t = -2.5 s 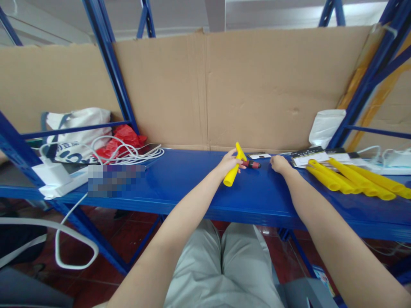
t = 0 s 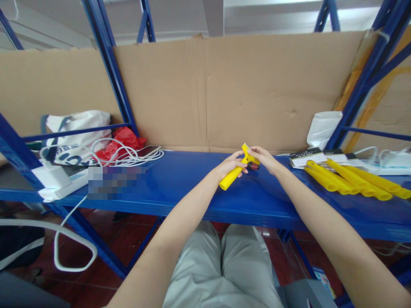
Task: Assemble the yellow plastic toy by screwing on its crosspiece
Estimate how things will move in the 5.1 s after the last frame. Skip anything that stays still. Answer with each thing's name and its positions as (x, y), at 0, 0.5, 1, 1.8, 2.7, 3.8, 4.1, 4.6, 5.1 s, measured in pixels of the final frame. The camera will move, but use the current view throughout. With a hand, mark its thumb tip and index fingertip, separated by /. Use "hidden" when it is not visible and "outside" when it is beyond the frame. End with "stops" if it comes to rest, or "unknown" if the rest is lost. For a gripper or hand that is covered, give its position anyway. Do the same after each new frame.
yellow T-shaped plastic toy: (236, 172) (235, 169) (228, 167) (227, 168) (230, 171) (230, 172) (229, 171) (226, 171) (226, 171)
red and black screwdriver: (252, 166) (252, 166) (243, 164) (264, 149) (266, 148) (267, 148) (262, 145) (258, 147) (257, 145)
left hand: (247, 166)/(248, 151) (242, 163)/(239, 150) (233, 161)/(228, 151) (231, 163)/(228, 154) (237, 167)/(237, 158) (238, 166)/(239, 157) (236, 166)/(235, 157) (230, 166)/(227, 154) (230, 166)/(227, 155)
right hand: (246, 150)/(245, 151) (247, 157)/(248, 154) (252, 168)/(252, 168) (280, 132)/(278, 141) (282, 132)/(279, 141) (284, 132)/(280, 141) (278, 132)/(276, 135) (271, 132)/(270, 140) (273, 133)/(274, 143)

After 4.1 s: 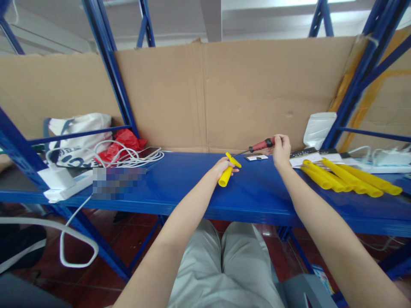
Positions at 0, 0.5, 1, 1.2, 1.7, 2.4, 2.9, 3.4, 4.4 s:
left hand: (235, 166)/(234, 158) (230, 166)/(226, 155) stops
right hand: (275, 132)/(273, 136) (268, 133)/(267, 140) (270, 134)/(272, 144) stops

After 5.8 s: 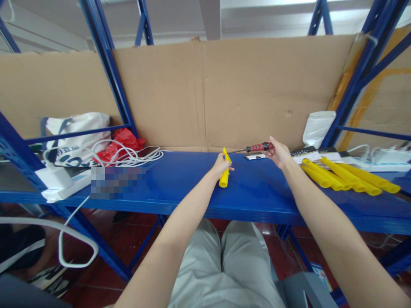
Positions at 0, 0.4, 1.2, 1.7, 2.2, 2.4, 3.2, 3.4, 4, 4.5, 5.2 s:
yellow T-shaped plastic toy: (225, 170) (226, 171) (227, 171) (227, 170) (226, 168) (226, 168) (225, 162) (227, 161) stops
red and black screwdriver: (255, 148) (256, 149) (262, 154) (270, 160) (272, 164) stops
black and white packaging card: (256, 157) (256, 157) (256, 157) (256, 157) (256, 157) (256, 157) (256, 157) (256, 157) (256, 157) (256, 158) (247, 161)
left hand: (230, 165)/(227, 154) (231, 165)/(227, 153) (232, 166)/(231, 155) (231, 166)/(230, 153) (230, 167)/(228, 159) (229, 166)/(225, 158) (232, 170)/(233, 165) (231, 166)/(231, 160) (231, 166)/(230, 158) (236, 165)/(233, 159) (238, 169)/(235, 162)
right hand: (268, 133)/(269, 143) (269, 140)/(274, 145) (273, 145)/(277, 147) (281, 153)/(282, 157) (284, 161)/(287, 161) (281, 160)/(284, 160) (262, 157)/(261, 158) (256, 160)/(253, 158) (248, 161)/(248, 159) (248, 161)/(251, 159) (248, 161)/(247, 160)

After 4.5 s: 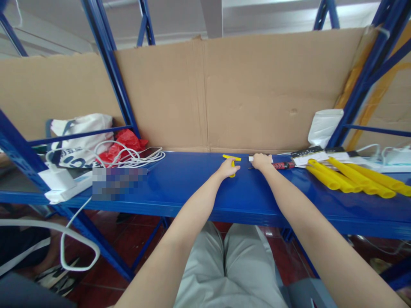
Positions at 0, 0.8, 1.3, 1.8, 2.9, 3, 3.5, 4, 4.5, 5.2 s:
yellow T-shaped plastic toy: (232, 163) (232, 162) (232, 162) (232, 161) (222, 155) (221, 154) (217, 150) (216, 150) (215, 151) (237, 159)
black and white packaging card: (259, 158) (250, 161) (251, 161) (255, 154) (243, 151) (241, 152) (233, 157) (233, 156) stops
left hand: (238, 166)/(236, 159) (240, 169)/(238, 162) (241, 172)/(239, 164) (241, 169)/(237, 161) (226, 157)/(226, 159) (221, 154)/(223, 157) (226, 153)/(226, 150) unknown
right hand: (251, 161)/(254, 159) (251, 161)/(250, 160) (254, 163)/(260, 162) (256, 154)/(261, 146) (251, 149)/(250, 150) (249, 150)/(249, 152) (241, 154)/(241, 155) (243, 153)/(243, 153) stops

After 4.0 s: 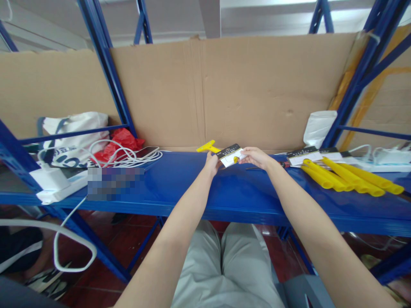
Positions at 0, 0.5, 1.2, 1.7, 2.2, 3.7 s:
yellow T-shaped plastic toy: (214, 150) (213, 150) (234, 158) (241, 166) (245, 166) (245, 168)
right hand: (240, 153)/(240, 152) (238, 152)/(239, 152) (239, 151)/(238, 151) (239, 151)/(239, 151) (242, 149)/(243, 149) (236, 163)/(228, 160)

